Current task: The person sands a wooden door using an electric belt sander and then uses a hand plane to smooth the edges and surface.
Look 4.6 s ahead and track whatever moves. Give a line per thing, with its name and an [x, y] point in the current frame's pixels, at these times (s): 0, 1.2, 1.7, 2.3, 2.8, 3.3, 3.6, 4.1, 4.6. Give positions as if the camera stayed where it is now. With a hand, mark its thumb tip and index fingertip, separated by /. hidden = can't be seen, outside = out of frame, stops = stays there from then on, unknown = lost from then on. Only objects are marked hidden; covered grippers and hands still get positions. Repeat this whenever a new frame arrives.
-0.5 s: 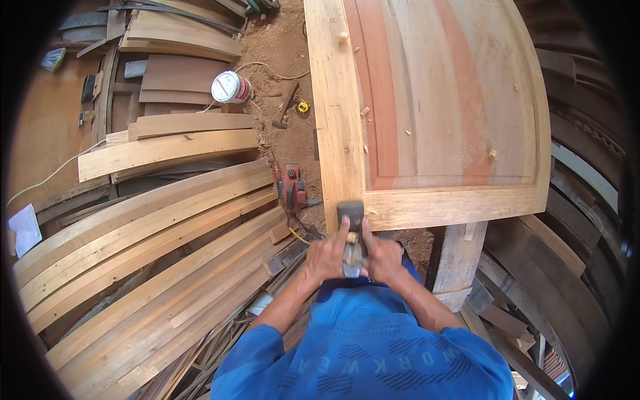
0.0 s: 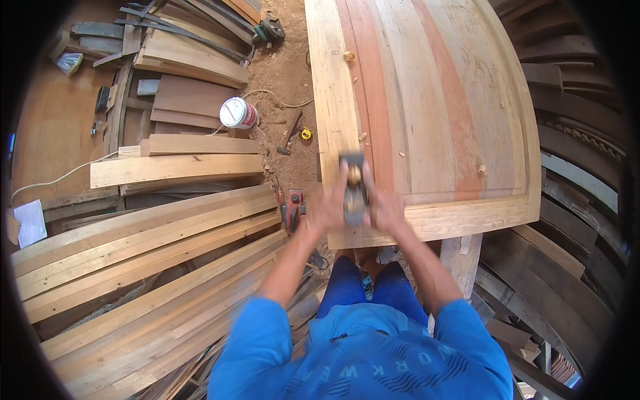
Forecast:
dark wooden hand plane with crossbar handle: [353, 186] [363, 138] [396, 186] [415, 145] [431, 218] [393, 207] [349, 244] [466, 216] [385, 161]
left hand: [366, 220]/[338, 163] [367, 183]/[328, 127] [337, 185]/[298, 156] [372, 129]/[346, 85] [375, 188]/[373, 136] [425, 196]/[441, 179] [393, 223]/[411, 210] [376, 198]/[353, 149] [326, 132]/[310, 96]
right hand: [364, 211]/[367, 165] [369, 166]/[382, 123] [386, 214]/[415, 168] [409, 170]/[433, 139] [416, 235]/[451, 224] [388, 226]/[413, 208] [350, 251]/[379, 235] [452, 224]/[475, 215] [381, 184]/[399, 152]

